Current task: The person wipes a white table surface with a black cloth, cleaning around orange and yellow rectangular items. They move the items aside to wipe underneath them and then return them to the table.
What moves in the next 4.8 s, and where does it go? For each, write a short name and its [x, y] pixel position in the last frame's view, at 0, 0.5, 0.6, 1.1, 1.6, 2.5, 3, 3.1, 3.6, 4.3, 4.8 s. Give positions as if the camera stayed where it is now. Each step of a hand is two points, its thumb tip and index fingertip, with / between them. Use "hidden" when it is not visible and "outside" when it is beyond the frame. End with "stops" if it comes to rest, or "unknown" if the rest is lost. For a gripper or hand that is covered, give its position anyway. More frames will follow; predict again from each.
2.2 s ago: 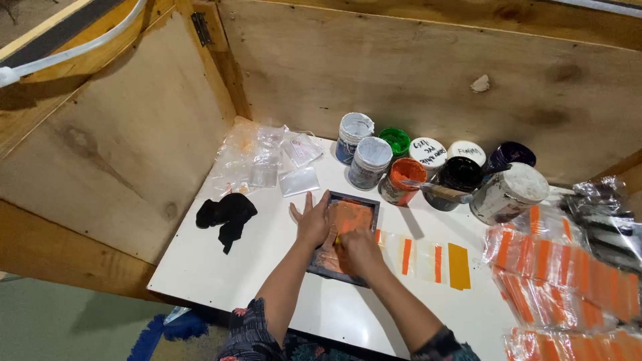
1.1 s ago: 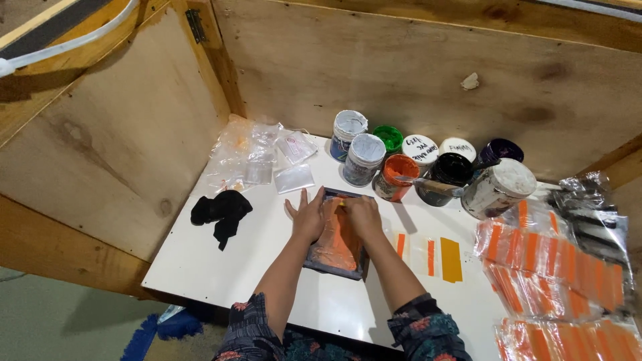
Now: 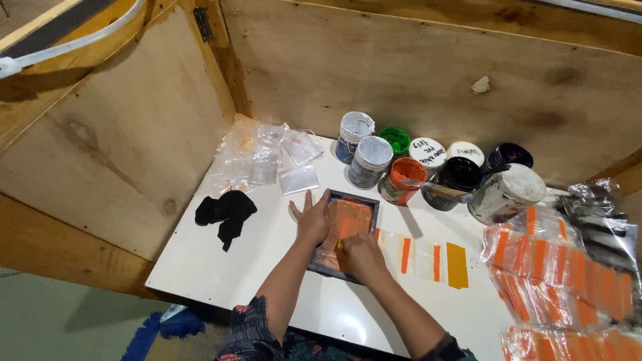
screen printing frame with orange ink: [343, 235] [343, 235] [343, 235] [343, 235] [345, 237] [345, 238] [345, 238] [345, 238] [345, 235] [343, 234] [311, 229]
small yellow squeegee: [341, 244] [338, 220] [337, 237] [343, 276] [301, 298] stops
left hand: [325, 207]/[328, 192] [324, 208]/[327, 190] [323, 208]/[326, 191] [325, 209]/[328, 195] [331, 219]/[318, 211] [327, 226]/[321, 217] [328, 226]/[321, 218] [328, 225]/[321, 217] [326, 225]/[320, 216] [326, 223]/[320, 216] [293, 220]/[286, 211]
right hand: [349, 249]/[344, 248] [343, 227]/[340, 230] [336, 247]/[337, 243] [348, 266]/[342, 260] [436, 256]/[436, 249] [432, 267]/[424, 260] stops

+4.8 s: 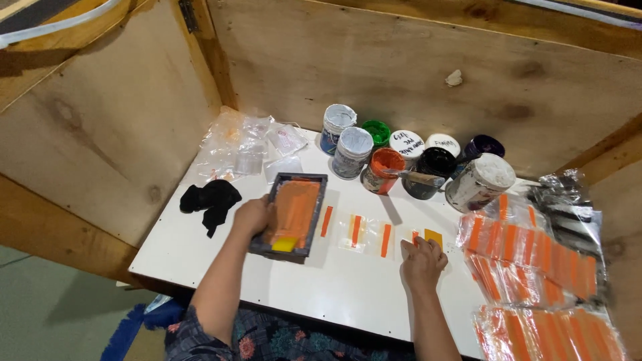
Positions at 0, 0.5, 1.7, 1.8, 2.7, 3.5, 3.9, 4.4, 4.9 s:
screen printing frame with orange ink: [291, 214] [273, 220] [263, 221] stops
black cloth: [212, 201] [212, 201] [212, 201] [212, 201] [209, 200] [365, 295] [412, 298] [383, 286] [382, 287]
left hand: [274, 205]/[268, 198] [252, 209]/[247, 201] [327, 222]/[331, 216] [338, 243]/[342, 230] [186, 197]/[184, 193] [354, 266]/[360, 262] [385, 296]/[387, 280] [380, 285]/[374, 268] [388, 293]/[374, 259]
right hand: [410, 253]/[402, 246] [414, 252]/[407, 243] [439, 251]/[437, 242] [434, 250]/[433, 242] [385, 253]/[387, 242] [377, 295]/[375, 299] [449, 265]/[444, 267] [373, 237]/[375, 224] [367, 266]/[357, 248]

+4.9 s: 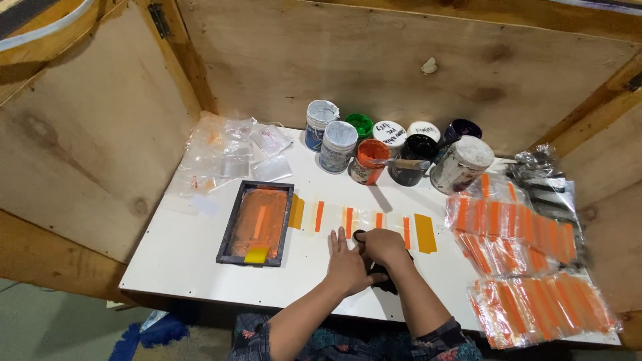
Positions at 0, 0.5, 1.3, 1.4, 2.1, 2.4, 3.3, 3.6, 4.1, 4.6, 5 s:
black cloth: [381, 275] [379, 275] [379, 268] [380, 267] [379, 271] [378, 268] [363, 264] [368, 259] [372, 264] stops
left hand: [388, 279]/[371, 248] [380, 289]/[367, 250] [386, 285]/[378, 244] [387, 283]/[379, 243] [386, 281]/[374, 250] [382, 279]/[375, 245] [379, 276]/[364, 253] stops
right hand: [365, 256]/[353, 239] [365, 258]/[354, 236] [375, 219]/[356, 209] [375, 223]/[358, 206] [373, 238]/[355, 224] [375, 218]/[359, 208] [354, 241]/[340, 225] [349, 215]/[340, 210] [355, 247]/[346, 231] [356, 203]/[347, 197] [372, 219]/[351, 198]

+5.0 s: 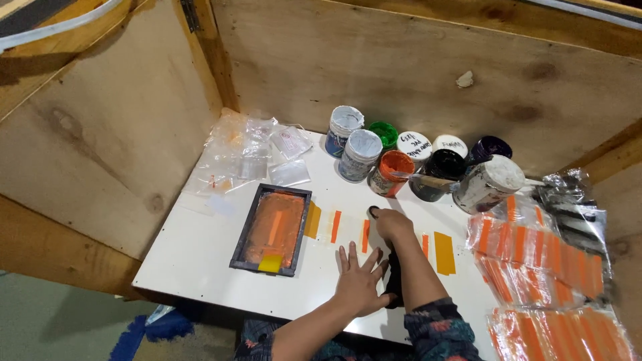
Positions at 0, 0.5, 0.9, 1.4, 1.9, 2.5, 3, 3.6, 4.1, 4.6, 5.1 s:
black cloth: [393, 279] [390, 283] [393, 286] [377, 285] [390, 282] [395, 286] [394, 287] [424, 290] [434, 305] [452, 297] [428, 298]
left hand: [395, 296]/[384, 264] [396, 294]/[388, 260] [396, 295]/[389, 262] [393, 298]/[388, 277] [396, 295]/[389, 263] [396, 297]/[391, 262] [397, 297]/[393, 261] [399, 296]/[392, 261] [431, 306]/[416, 267] [435, 316]/[410, 295] [431, 311]/[421, 276]
right hand: [392, 235]/[370, 210] [377, 236]/[359, 227] [372, 227]/[365, 217] [364, 265]/[357, 252] [376, 236]/[361, 233] [391, 255]/[375, 244] [390, 257]/[374, 240] [436, 248]/[432, 239] [423, 267]/[411, 266] [409, 279]/[401, 253] [435, 253]/[410, 227]

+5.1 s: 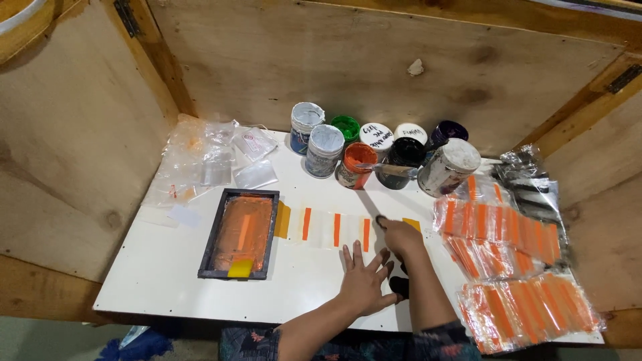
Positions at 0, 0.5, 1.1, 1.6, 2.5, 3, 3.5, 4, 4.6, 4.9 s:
black cloth: [399, 284] [406, 283] [414, 285] [432, 286] [408, 280] [413, 285] [412, 284] [416, 279] [424, 284] [424, 285]
left hand: [402, 296]/[391, 263] [402, 297]/[392, 264] [423, 295]/[406, 254] [417, 299]/[405, 260] [417, 298]/[407, 269] [422, 302]/[413, 264] [421, 302]/[412, 267] [422, 301]/[413, 268] [403, 268]/[414, 248] [425, 289]/[422, 261]
right hand: [402, 239]/[378, 217] [400, 222]/[396, 208] [426, 260]/[407, 243] [386, 264]/[388, 265] [391, 221]/[389, 213] [410, 251]/[398, 249] [413, 255]/[397, 243] [418, 220]/[412, 210] [438, 281]/[442, 260] [436, 284]/[439, 262]

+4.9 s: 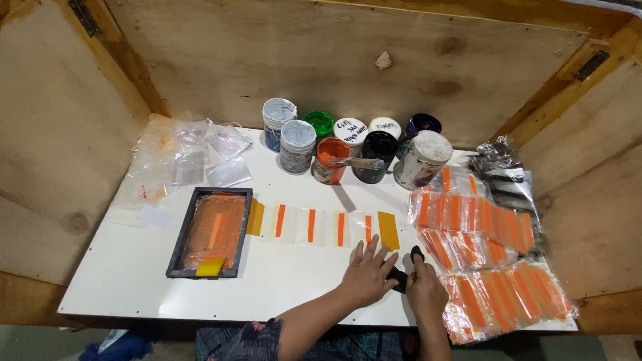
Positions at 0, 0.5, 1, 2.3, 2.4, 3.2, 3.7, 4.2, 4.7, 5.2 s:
black cloth: [400, 278] [341, 288] [301, 276] [281, 280] [284, 279] [268, 281] stops
left hand: [398, 282]/[397, 254] [334, 282]/[340, 261] [283, 278]/[280, 254] [277, 254]/[271, 256] [281, 260]/[279, 260] [261, 238]/[255, 227] [268, 246]/[263, 236] [265, 245]/[261, 233] [263, 246]/[267, 235] [261, 246]/[261, 234]
right hand: [412, 277]/[415, 255] [332, 261]/[348, 234] [275, 236]/[273, 225] [282, 251]/[281, 252] [285, 249]/[282, 248] [270, 267]/[271, 266] [273, 264]/[275, 267] [279, 260]/[279, 251] [278, 261]/[277, 242] [277, 261]/[269, 241]

